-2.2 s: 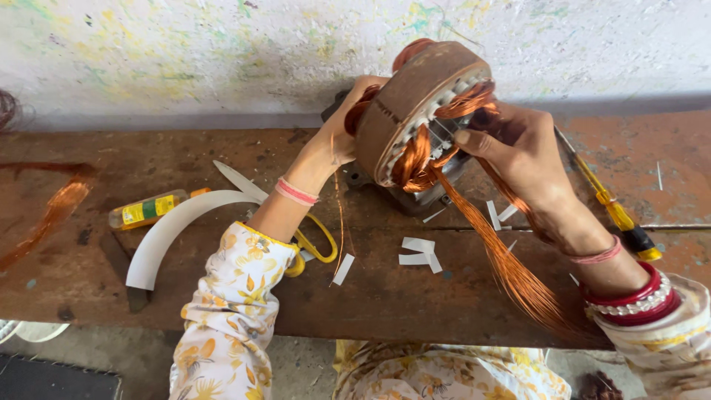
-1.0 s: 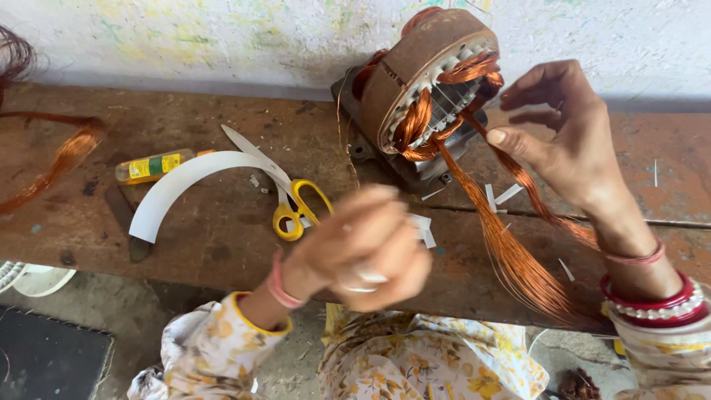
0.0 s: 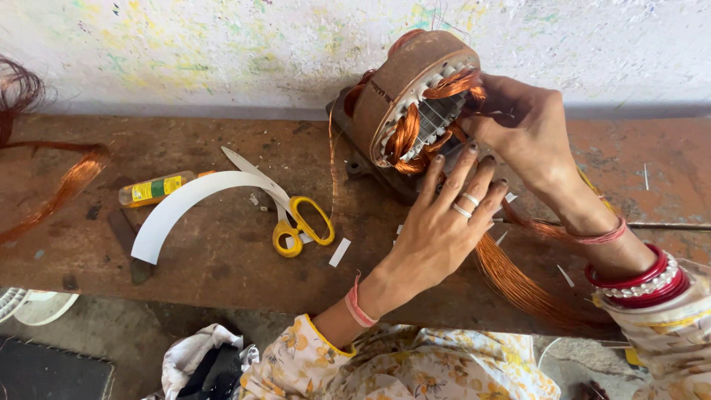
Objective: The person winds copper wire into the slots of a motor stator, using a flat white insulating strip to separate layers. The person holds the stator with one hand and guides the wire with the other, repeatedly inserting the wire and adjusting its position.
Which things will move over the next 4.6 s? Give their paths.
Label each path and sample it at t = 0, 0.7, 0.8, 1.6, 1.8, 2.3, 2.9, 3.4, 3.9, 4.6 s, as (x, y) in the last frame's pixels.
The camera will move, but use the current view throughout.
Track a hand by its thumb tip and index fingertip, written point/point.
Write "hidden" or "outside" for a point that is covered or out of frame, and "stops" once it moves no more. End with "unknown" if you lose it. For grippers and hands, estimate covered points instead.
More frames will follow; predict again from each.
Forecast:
left hand: (491, 217)/(499, 185) (495, 238)/(504, 197) (493, 237)/(504, 198) (498, 244)/(505, 194) (493, 230)/(499, 184) (495, 178)/(492, 170) (502, 188)/(495, 181) (494, 202)/(487, 203) (491, 210)/(480, 211) (494, 207)/(490, 205)
right hand: (469, 119)/(467, 81) (462, 120)/(460, 103) (465, 118)/(462, 99) (466, 117)/(460, 102) (466, 120)/(460, 103) (473, 127)/(464, 114) (479, 139)/(472, 129) (493, 139)/(481, 118) (471, 118)/(488, 78) (491, 112)/(488, 110)

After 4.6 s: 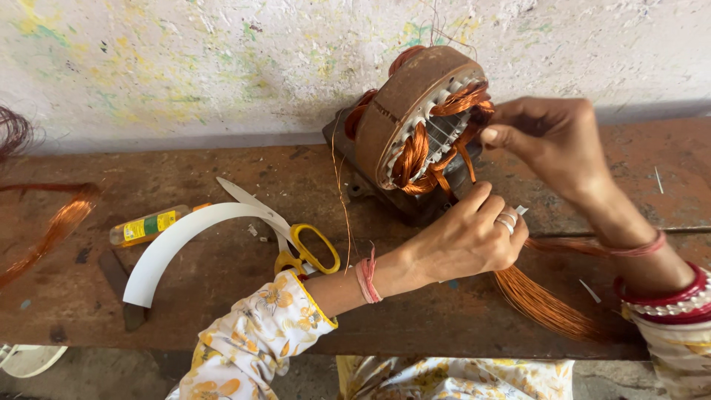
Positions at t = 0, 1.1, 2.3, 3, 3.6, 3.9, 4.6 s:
rusty motor stator with copper windings: (422, 119) (422, 119) (422, 119) (411, 120) (401, 130) (393, 136) (418, 120)
loose copper wire coil: (524, 293) (557, 280) (545, 268) (529, 261) (532, 260) stops
left hand: (503, 221)/(499, 220) (516, 251)/(524, 232) (488, 257)/(483, 234) (429, 219)/(432, 194) (423, 227)/(428, 215) (419, 215)/(414, 210) (408, 128)/(334, 44)
right hand: (491, 125)/(488, 123) (550, 213)/(537, 204) (574, 158)/(564, 172) (554, 179)/(537, 188) (548, 180)/(535, 192) (552, 181)/(539, 192) (552, 174)/(540, 186)

